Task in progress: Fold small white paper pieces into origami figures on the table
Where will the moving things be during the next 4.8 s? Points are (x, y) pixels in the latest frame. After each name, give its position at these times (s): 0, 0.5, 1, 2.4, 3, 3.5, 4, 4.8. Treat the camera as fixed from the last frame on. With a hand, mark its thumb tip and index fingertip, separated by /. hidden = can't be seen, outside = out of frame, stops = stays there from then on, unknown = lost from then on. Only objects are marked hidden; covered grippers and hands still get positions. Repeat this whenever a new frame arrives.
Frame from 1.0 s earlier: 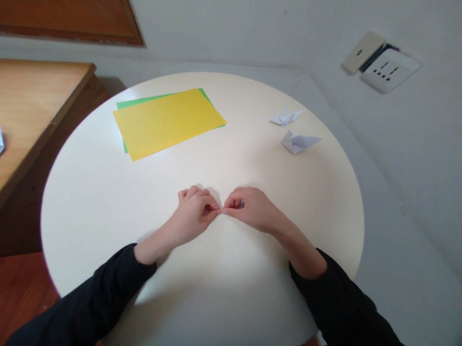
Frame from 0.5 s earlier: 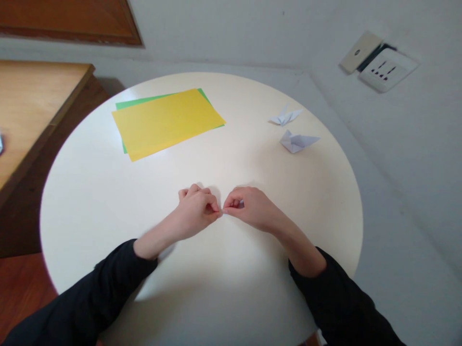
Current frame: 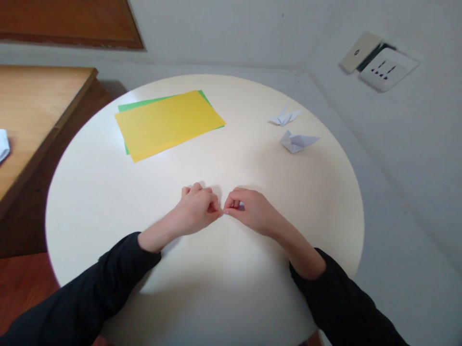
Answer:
small folded white paper piece: (223, 210) (226, 207) (232, 208) (233, 202) (230, 203) (233, 203) stops
left hand: (218, 212)/(212, 217) (225, 211)/(212, 213) (222, 210)/(211, 212) (226, 204)/(228, 205) (223, 205)/(228, 206) (222, 211)/(227, 207) (225, 202)/(223, 209) (221, 217)/(232, 205)
right hand: (227, 210)/(228, 215) (228, 209)/(227, 207) (245, 205)/(237, 201) (239, 206)/(234, 198) (235, 203)/(232, 207) (240, 200)/(240, 205) (239, 200)/(243, 204) (241, 198)/(244, 204)

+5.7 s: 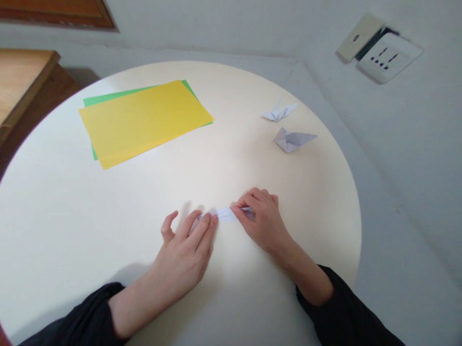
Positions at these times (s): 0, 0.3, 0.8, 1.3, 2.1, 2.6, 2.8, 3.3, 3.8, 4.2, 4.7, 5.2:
small folded white paper piece: (224, 214) (226, 213) (229, 212) (231, 213) (231, 213) (231, 213) (232, 211) (231, 213) (232, 214) (221, 211) (214, 212) (209, 223)
left hand: (207, 236)/(218, 220) (216, 234)/(223, 214) (220, 233)/(226, 214) (220, 234)/(226, 216) (216, 236)/(223, 217) (214, 236)/(222, 217) (221, 236)/(229, 216) (219, 235)/(229, 216) (210, 225)/(220, 216) (210, 218)/(214, 210) (198, 208)/(203, 207) (200, 219)/(212, 219)
right hand: (234, 205)/(237, 212) (232, 205)/(238, 211) (235, 204)/(245, 209) (254, 225)/(237, 212) (247, 206)/(249, 210) (247, 203)/(247, 208) (246, 202)/(248, 207) (237, 229)/(228, 215) (257, 222)/(248, 209) (231, 224)/(222, 211) (227, 206)/(225, 213) (212, 231)/(212, 240)

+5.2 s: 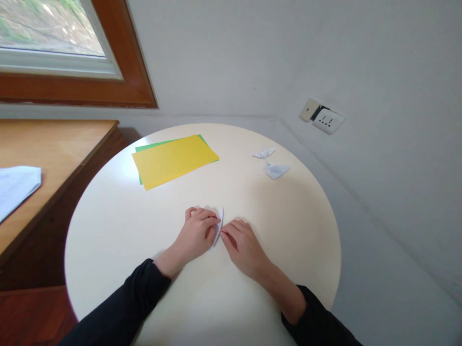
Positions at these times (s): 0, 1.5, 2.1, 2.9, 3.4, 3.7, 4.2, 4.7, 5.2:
small folded white paper piece: (219, 227) (209, 224) (208, 224) (205, 227) (204, 228) (204, 228) stops
left hand: (213, 224)/(221, 225) (204, 223)/(205, 228) (203, 220)/(204, 227) (200, 222)/(191, 231) (197, 224)/(190, 232) (196, 227)/(189, 232) (197, 229)/(189, 234) (198, 229)/(190, 236) (197, 234)/(188, 237)
right hand: (222, 233)/(222, 240) (214, 225)/(217, 229) (213, 222)/(213, 228) (212, 222)/(214, 229) (213, 224)/(213, 229) (214, 224)/(213, 229) (214, 224)/(214, 229) (211, 225)/(214, 230) (210, 227)/(214, 229)

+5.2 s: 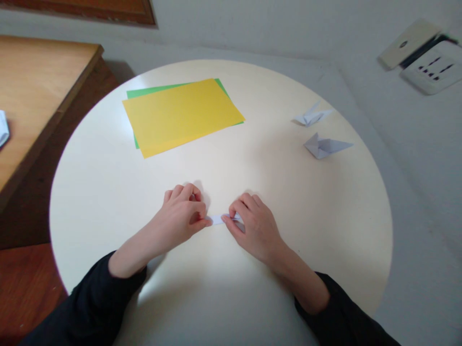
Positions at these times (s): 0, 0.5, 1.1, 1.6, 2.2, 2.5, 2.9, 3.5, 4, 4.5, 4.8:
small folded white paper piece: (217, 219) (219, 219) (224, 221) (224, 221) (219, 222) (221, 223) (227, 218) (230, 217) (229, 217) stops
left hand: (209, 220)/(198, 223) (207, 235)/(216, 223) (234, 257)/(225, 223) (230, 255)/(225, 225) (214, 259)/(212, 229) (210, 250)/(212, 231) (218, 208)/(214, 199) (218, 218)/(219, 220) (211, 217)/(215, 219) stops
right hand: (226, 215)/(231, 218) (225, 214)/(230, 218) (246, 223)/(234, 216) (238, 234)/(227, 222) (240, 232)/(229, 225) (246, 232)/(233, 226) (245, 213)/(242, 202) (242, 218)/(241, 220) stops

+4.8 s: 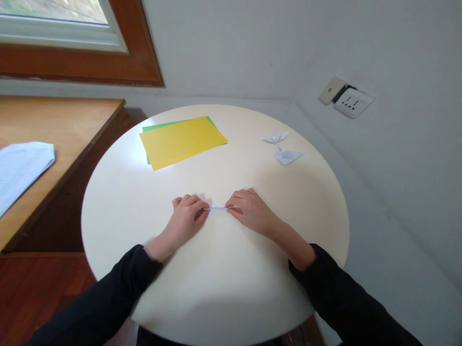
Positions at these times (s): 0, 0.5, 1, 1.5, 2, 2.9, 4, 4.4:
small folded white paper piece: (217, 209) (218, 208) (218, 209) (218, 210) (217, 210) (217, 200) (234, 130) (234, 126)
left hand: (205, 209)/(209, 212) (206, 210)/(210, 213) (206, 210)/(210, 213) (206, 210)/(209, 213) (205, 210)/(209, 213) (211, 200)/(213, 203) (242, 114)/(237, 124) (238, 112)/(236, 121)
right hand: (229, 208)/(226, 211) (229, 209)/(226, 209) (228, 208)/(226, 210) (227, 214)/(224, 210) (227, 209)/(227, 211) (220, 198)/(217, 194) (250, 100)/(242, 114) (244, 109)/(239, 103)

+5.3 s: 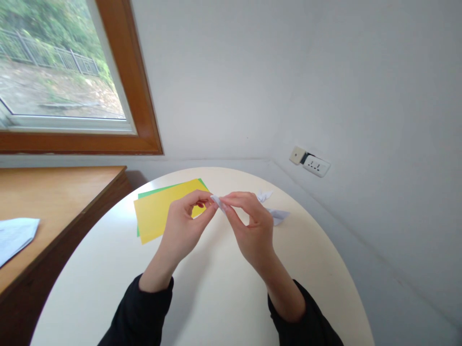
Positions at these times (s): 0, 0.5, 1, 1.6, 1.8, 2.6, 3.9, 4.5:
small folded white paper piece: (220, 205) (226, 211) (228, 214) (224, 205) (222, 203) (217, 201) (218, 210) (220, 206)
right hand: (227, 203)/(217, 203) (233, 200)/(222, 197) (225, 206)/(217, 210) (228, 202)/(221, 198) (226, 202)/(226, 185) (224, 204)/(220, 205) (219, 207)/(222, 197) (223, 204)/(224, 202)

